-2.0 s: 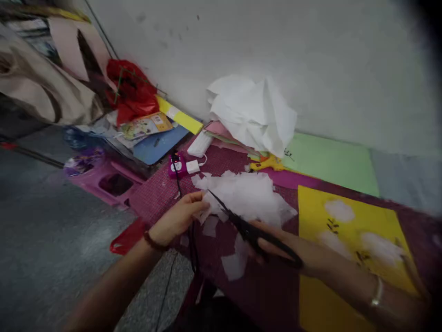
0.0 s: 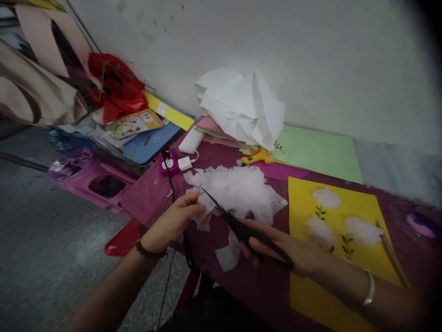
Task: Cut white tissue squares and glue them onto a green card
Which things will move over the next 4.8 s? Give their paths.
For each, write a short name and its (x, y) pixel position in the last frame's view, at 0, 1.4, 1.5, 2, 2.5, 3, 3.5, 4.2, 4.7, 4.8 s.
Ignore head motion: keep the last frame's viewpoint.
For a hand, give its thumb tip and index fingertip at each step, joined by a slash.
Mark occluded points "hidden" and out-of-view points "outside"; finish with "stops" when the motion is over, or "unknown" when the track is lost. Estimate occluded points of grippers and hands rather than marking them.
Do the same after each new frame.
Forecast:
black scissors: (240, 230) (244, 225) (243, 225) (243, 221) (270, 215) (299, 249) (318, 287) (257, 236) (245, 220) (245, 220)
short white tissue strip: (204, 207) (205, 197) (208, 200) (211, 200) hidden hidden hidden hidden hidden hidden
bent white tissue strip: (229, 254) (229, 254) (229, 254) (229, 254) (229, 254) (238, 240) (237, 227) (216, 213) (207, 200) (201, 199)
left hand: (207, 210)/(209, 208) (208, 194)/(204, 192) (213, 200)/(208, 199) (215, 198)/(210, 199) (206, 189)/(204, 191) (245, 250)/(226, 239) (235, 235)/(232, 223) (216, 218)/(218, 212) (204, 207)/(204, 206) (201, 204)/(199, 205)
right hand: (247, 239)/(231, 236) (252, 237)/(241, 244) (248, 236)/(235, 234) (250, 230)/(240, 238) (292, 226)/(260, 223) (328, 280)/(302, 273) (347, 330)/(288, 270) (272, 254)/(245, 245) (251, 230)/(245, 239) (253, 232)/(246, 242)

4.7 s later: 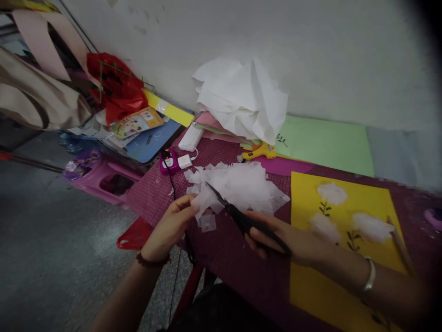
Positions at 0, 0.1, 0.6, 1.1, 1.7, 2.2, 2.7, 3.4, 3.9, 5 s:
black scissors: (242, 219) (242, 219) (237, 225) (232, 219) (240, 224) (235, 221) (240, 215) (269, 227) (294, 241) outside
bent white tissue strip: (204, 200) (198, 199) (195, 199) (199, 201) (193, 193) (200, 199) (197, 190) hidden hidden hidden
left hand: (202, 206)/(202, 205) (198, 203)/(197, 204) (201, 198)/(198, 200) (202, 201)/(202, 200) (199, 190)/(195, 187) (207, 195)/(204, 184) (202, 189)/(200, 180) (206, 195)/(204, 192) (251, 241)/(254, 209) (258, 212)/(274, 209)
right hand: (246, 230)/(242, 238) (248, 233)/(243, 240) (244, 240)/(233, 240) (237, 228)/(233, 234) (246, 238)/(236, 235) (240, 232)/(235, 235) (253, 223)/(235, 228) (288, 247)/(273, 215) (313, 261)/(298, 227) outside

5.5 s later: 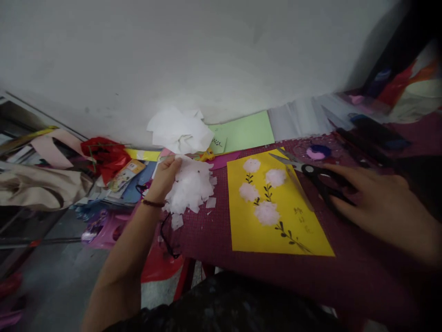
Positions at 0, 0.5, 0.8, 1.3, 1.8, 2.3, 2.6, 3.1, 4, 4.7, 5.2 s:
black scissors: (317, 175) (298, 248) (284, 303) (269, 292) (257, 284) (257, 280) (252, 284) (239, 271) (227, 264) (221, 258) (218, 250)
square white tissue sheet: (207, 197) (195, 211) (215, 243) (216, 245) (218, 249) (217, 251) (217, 250) (219, 258) stops
left hand: (183, 160)/(183, 168) (185, 230)/(192, 226) (215, 288)/(221, 276) (216, 272)/(224, 273) (222, 278)/(226, 274) (221, 271)/(227, 268) (219, 271)/(225, 269) (220, 279)/(229, 272) (220, 278)/(231, 269) (217, 277)/(229, 272) (218, 274)/(230, 272)

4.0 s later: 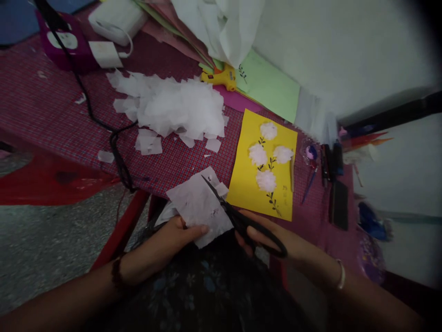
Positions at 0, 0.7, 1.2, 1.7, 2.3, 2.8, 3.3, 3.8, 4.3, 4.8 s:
black scissors: (237, 218) (231, 211) (234, 203) (244, 223) (256, 247) (253, 245) (248, 244) (240, 238) (239, 238) (233, 230)
square white tissue sheet: (200, 205) (199, 205) (199, 204) (199, 204) (202, 206) (201, 205) (203, 209) (204, 213) (204, 213) (203, 217)
left hand: (211, 227)/(214, 218) (211, 226)/(215, 221) (210, 223)/(213, 220) (212, 220)/(214, 208) (218, 223)/(216, 217) (218, 224)/(217, 217) (222, 234)/(222, 223) (222, 238)/(223, 228) (213, 219)/(218, 213) (216, 223)/(220, 208)
right hand: (244, 229)/(238, 238) (234, 219)/(236, 230) (239, 206)/(234, 217) unknown

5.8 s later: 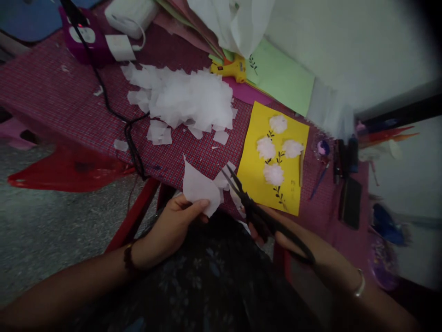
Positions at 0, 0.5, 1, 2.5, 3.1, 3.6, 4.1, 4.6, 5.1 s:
black scissors: (254, 212) (260, 246) (255, 246) (254, 245) (249, 242) (248, 243) (246, 240) (242, 237) (235, 227)
square white tissue sheet: (201, 189) (210, 193) (212, 195) (209, 202) (208, 202) (212, 209) (211, 214) (214, 213) (211, 212)
left hand: (212, 201)/(211, 202) (225, 214)/(222, 214) (228, 216)/(225, 217) (224, 218)/(225, 217) (217, 210)/(216, 216) (219, 219)/(218, 224) (218, 214)/(221, 217) (212, 208)/(215, 215) (208, 207)/(209, 216)
right hand: (272, 233)/(247, 221) (271, 276)/(248, 240) (263, 273)/(243, 242) (273, 273)/(243, 243) (258, 269)/(243, 245) (264, 271)/(237, 241) (252, 266)/(236, 237) (257, 265)/(233, 239) (246, 252)/(227, 227)

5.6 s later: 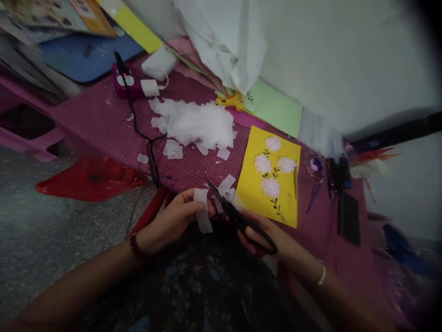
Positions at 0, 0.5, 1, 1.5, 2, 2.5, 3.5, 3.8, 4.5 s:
black scissors: (234, 215) (233, 198) (224, 164) (223, 146) (219, 133) (217, 128) (210, 129) (212, 122) (212, 126)
square white tissue sheet: (202, 208) (188, 153) (184, 127) (188, 115) (169, 114) (180, 102) (168, 92) (175, 103) (169, 90)
left hand: (210, 207)/(210, 207) (200, 157)/(195, 151) (196, 126)/(190, 124) (202, 114)/(196, 105) (182, 105)/(172, 112) (191, 102)/(183, 108) (181, 89)/(171, 94) (186, 101)/(180, 105) (180, 92)/(170, 97)
right hand: (244, 230)/(231, 226) (245, 214)/(223, 201) (228, 175)/(215, 170) (227, 149)/(217, 159) (225, 134)/(216, 151) (228, 128)/(216, 147) (217, 130)/(207, 148) (216, 121)/(211, 142) (219, 125)/(211, 145)

